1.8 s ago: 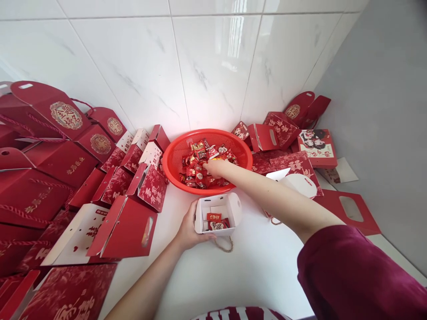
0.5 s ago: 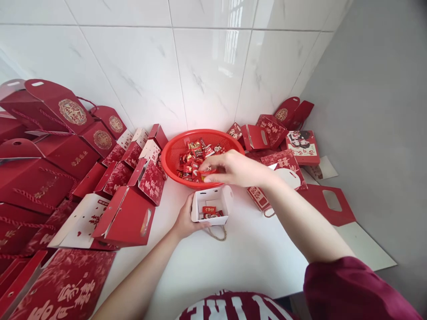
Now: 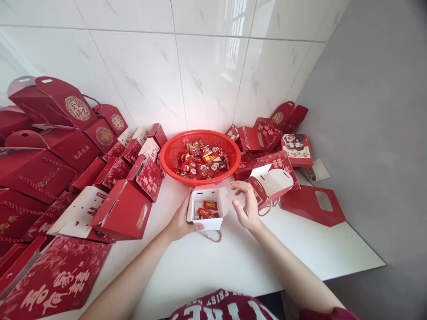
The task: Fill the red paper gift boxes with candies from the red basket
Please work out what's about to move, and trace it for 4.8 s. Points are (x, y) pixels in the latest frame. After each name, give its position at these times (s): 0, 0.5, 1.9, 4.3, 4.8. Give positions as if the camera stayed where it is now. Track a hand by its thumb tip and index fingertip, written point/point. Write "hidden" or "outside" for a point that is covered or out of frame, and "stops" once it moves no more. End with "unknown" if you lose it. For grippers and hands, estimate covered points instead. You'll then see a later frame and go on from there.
red gift box with gold lettering and rope handle: (207, 209) (210, 220) (204, 218) hidden hidden
right hand: (234, 201)/(232, 187) (229, 246)/(230, 190) (219, 220)/(212, 208) (221, 218)/(213, 218) (221, 218)/(213, 218)

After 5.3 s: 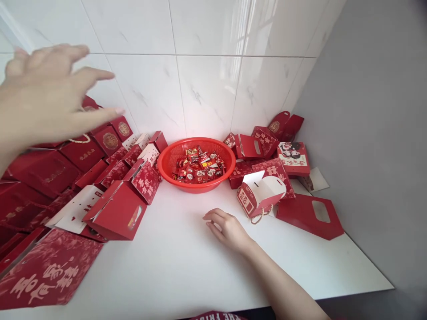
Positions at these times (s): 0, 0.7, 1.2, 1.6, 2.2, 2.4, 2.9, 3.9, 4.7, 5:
small red gift box with white interior and rope handle: (260, 196) (259, 193) (204, 222) (204, 221) (205, 223) (205, 216) (206, 215) (210, 229) (206, 215) (206, 213)
left hand: (98, 96)/(104, 71) (198, 227)/(207, 222) (193, 216)/(194, 220) (191, 215)/(186, 222) (197, 242)/(188, 217) (198, 230)/(190, 225) (197, 230)/(185, 238) (204, 251)/(196, 198) (202, 233)/(192, 191) (201, 231)/(191, 190)
right hand: (212, 223)/(204, 221) (275, 202)/(265, 203) (202, 239)/(206, 241) (216, 208)/(214, 212) (216, 241)/(215, 211) (214, 230)/(214, 221) (213, 228)/(214, 234) (215, 210)/(208, 206) (219, 192)/(214, 194) (203, 170)/(201, 174)

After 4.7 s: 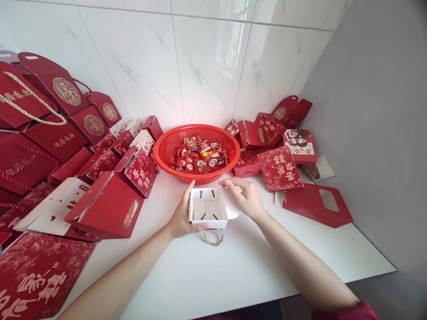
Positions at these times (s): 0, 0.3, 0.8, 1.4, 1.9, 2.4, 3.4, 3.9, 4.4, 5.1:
dark red candy packet: hidden hidden hidden hidden hidden hidden (209, 159) (223, 161) (215, 207) (211, 207)
right hand: (227, 182)/(219, 185) (206, 157)/(203, 162) (198, 160)/(194, 153) (181, 176)/(175, 170) (201, 172)/(191, 167) (212, 176)/(205, 171) (206, 160)/(208, 165) (221, 161)/(224, 165) (226, 173)/(217, 173) (218, 159)/(220, 166)

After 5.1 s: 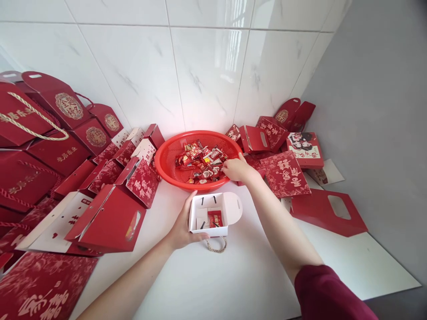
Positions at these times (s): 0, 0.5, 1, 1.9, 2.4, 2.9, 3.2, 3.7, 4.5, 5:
right hand: (221, 166)/(223, 172) (202, 156)/(205, 157) (192, 159)/(193, 158) (190, 151)/(193, 149) (188, 154)/(190, 151) (208, 153)/(210, 151) (202, 155)/(204, 150) (198, 159)/(200, 157) (229, 183)/(246, 193) (236, 178)/(247, 195)

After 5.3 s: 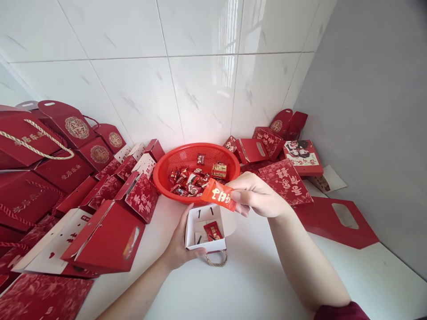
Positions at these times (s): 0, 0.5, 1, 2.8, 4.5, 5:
small red gift box with white interior and rope handle: (206, 228) (206, 229) (206, 230) (206, 231) (209, 233) (212, 238)
orange-red candy packet: (220, 195) (208, 219) (200, 236) (201, 236) (202, 233) (204, 233)
right hand: (229, 196)/(248, 213) (216, 209)/(221, 217) unknown

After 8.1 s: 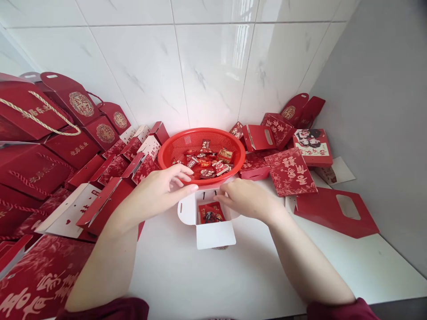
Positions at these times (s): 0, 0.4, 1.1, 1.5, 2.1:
small red gift box with white interior and rope handle: (212, 218) (212, 218) (217, 226) stops
dark red candy packet: (217, 212) (217, 212) (218, 222) hidden hidden
orange-red candy packet: (204, 213) (204, 213) (210, 230) hidden hidden
red, white and black wrapped candy: (209, 216) (209, 216) (220, 237) hidden hidden
left hand: (197, 188)/(194, 176) (175, 210)/(174, 219) (205, 233)/(203, 198) (211, 248)/(215, 217) (202, 233)/(209, 224)
right hand: (217, 194)/(229, 203) (253, 183)/(247, 186) (233, 241)/(221, 217) (229, 217)/(223, 197) (228, 224)/(220, 214)

